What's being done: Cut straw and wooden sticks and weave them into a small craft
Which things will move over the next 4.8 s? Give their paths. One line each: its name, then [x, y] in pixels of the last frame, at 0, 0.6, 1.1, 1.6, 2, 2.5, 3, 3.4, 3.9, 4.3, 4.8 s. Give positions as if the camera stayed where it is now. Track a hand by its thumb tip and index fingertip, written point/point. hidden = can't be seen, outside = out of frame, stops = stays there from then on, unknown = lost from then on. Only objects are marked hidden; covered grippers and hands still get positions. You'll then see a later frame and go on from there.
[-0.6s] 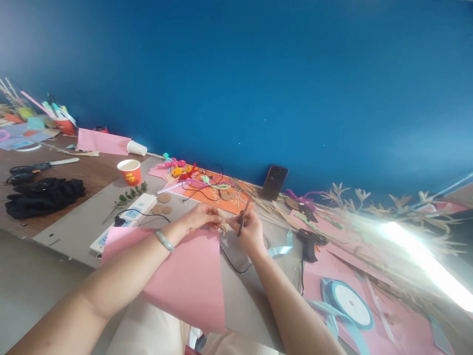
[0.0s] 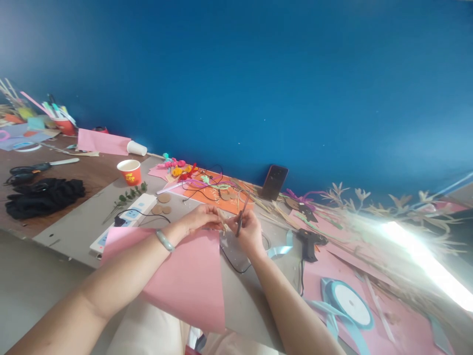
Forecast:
black-handled scissors: [241, 218] [233, 225] [226, 224] stops
small tan straw piece: [225, 221] [213, 202] [216, 205] [217, 206] [217, 207] [219, 211] [220, 214] [219, 213] [215, 206] stops
left hand: [224, 220]/[222, 219] [217, 202]/[212, 204] [218, 205]/[215, 205] [217, 207]/[216, 207] [218, 207]/[215, 207] [220, 212]/[218, 213] [220, 215]/[218, 214] [219, 214]/[217, 214] [216, 205]/[213, 204] [217, 208]/[214, 207] [218, 209]/[215, 207]
right hand: [227, 219]/[238, 220] [225, 228]/[237, 227] [223, 234]/[235, 231] [223, 233]/[237, 231] stops

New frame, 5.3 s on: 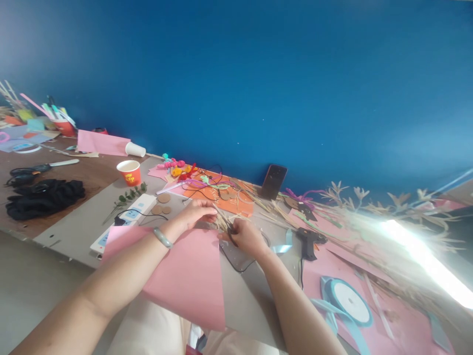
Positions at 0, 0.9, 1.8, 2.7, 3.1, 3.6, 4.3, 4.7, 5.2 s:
black-handled scissors: [227, 224] [228, 227] [241, 209] [249, 208] [240, 216] [245, 211] [265, 212] [265, 211] [261, 212]
left hand: [218, 212]/[216, 211] [218, 217]/[215, 217] [211, 212]/[210, 216] [231, 235]/[232, 222] [211, 214]/[218, 213] [212, 216]/[217, 215] [205, 202]/[209, 206] [207, 201]/[210, 208] [215, 211]/[215, 213]
right hand: [223, 234]/[235, 234] [226, 237]/[237, 239] [235, 215]/[244, 219] [245, 211]/[252, 211] [240, 222]/[242, 213] [241, 215]/[247, 212] [259, 204]/[266, 208] [258, 204]/[265, 209] [254, 207]/[258, 209]

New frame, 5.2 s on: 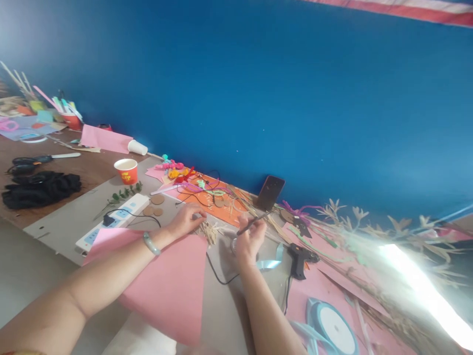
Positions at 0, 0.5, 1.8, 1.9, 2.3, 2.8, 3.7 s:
black-handled scissors: [251, 223] [230, 230] [209, 239] [214, 234] [244, 223] [244, 221] [241, 223]
large pink paper sheet: [158, 279] [158, 279] [158, 279] [158, 279] [158, 279] [158, 279] [131, 285]
left hand: [206, 217]/[205, 219] [213, 226]/[209, 226] [214, 228]/[205, 229] [214, 228]/[205, 228] [213, 226]/[207, 225] [202, 205]/[204, 211] [149, 328]/[180, 294]
right hand: [244, 217]/[249, 220] [218, 227]/[225, 224] [225, 241]/[218, 236] [226, 238]/[222, 233] [223, 225]/[234, 225] [229, 222]/[240, 227] [233, 221]/[241, 225]

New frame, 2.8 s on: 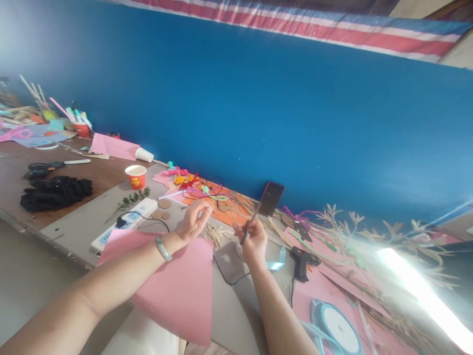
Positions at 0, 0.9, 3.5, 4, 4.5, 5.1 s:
black-handled scissors: [249, 224] [245, 226] hidden hidden [198, 251] [216, 245]
narrow tan straw piece: hidden hidden hidden [175, 179] [201, 154] [219, 203]
large pink paper sheet: [167, 283] [142, 286] [161, 278] stops
left hand: [210, 209]/[212, 214] [161, 328]/[190, 294] [184, 189]/[179, 184] [181, 181]/[177, 179] [202, 165]/[200, 166] [218, 210]/[214, 213]

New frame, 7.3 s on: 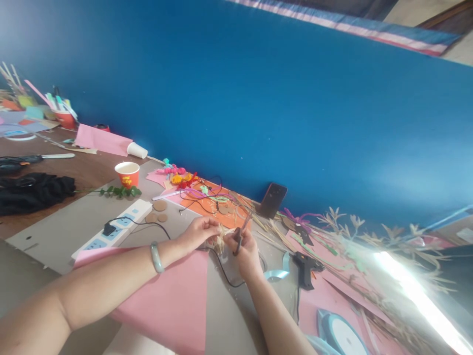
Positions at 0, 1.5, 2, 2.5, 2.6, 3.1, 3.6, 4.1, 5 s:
black-handled scissors: [241, 234] [225, 246] [225, 245] [226, 243] stops
narrow tan straw piece: [225, 232] [214, 217] [214, 218] [215, 218] [215, 218] [215, 220] [217, 224] [218, 228] [217, 231]
left hand: [224, 230]/[219, 230] [214, 214]/[210, 215] [214, 216]/[212, 217] [214, 216]/[213, 218] [214, 216]/[213, 218] [213, 217]/[212, 219] [215, 226]/[216, 228] [216, 229]/[216, 231] [216, 229]/[215, 234]
right hand: [227, 236]/[236, 237] [221, 250]/[231, 248] [219, 250]/[229, 249] [220, 249]/[231, 250] [221, 249]/[231, 250] [222, 249]/[231, 251] [220, 252]/[233, 251] [222, 252]/[235, 252] [225, 248]/[236, 251]

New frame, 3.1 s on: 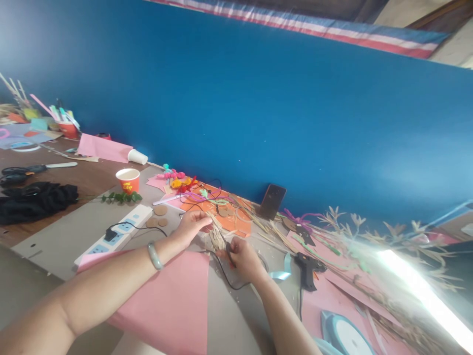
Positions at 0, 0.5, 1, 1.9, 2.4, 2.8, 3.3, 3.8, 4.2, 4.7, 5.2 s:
black-handled scissors: [227, 246] [226, 246] [227, 247] [229, 246] [243, 235] [224, 250] [198, 273] [197, 273] [204, 273] [220, 258] [250, 234]
narrow tan straw piece: [214, 223] [216, 227] [217, 231] [217, 233] hidden hidden hidden hidden hidden hidden hidden
wide ribbed tan straw piece: hidden hidden hidden hidden hidden hidden hidden [163, 170] [208, 200] [217, 226] [228, 232]
left hand: [212, 219]/[212, 221] [215, 228]/[215, 231] [215, 231]/[216, 233] [216, 232]/[215, 237] [213, 226]/[207, 233] [204, 207]/[204, 211] [178, 189]/[171, 187] [175, 171]/[168, 174] [213, 205]/[208, 207] [220, 229]/[216, 227] [227, 236]/[221, 239]
right hand: [223, 252]/[231, 254] [221, 254]/[233, 253] [223, 255]/[236, 254] [225, 250]/[236, 254] [234, 231]/[244, 242] unknown

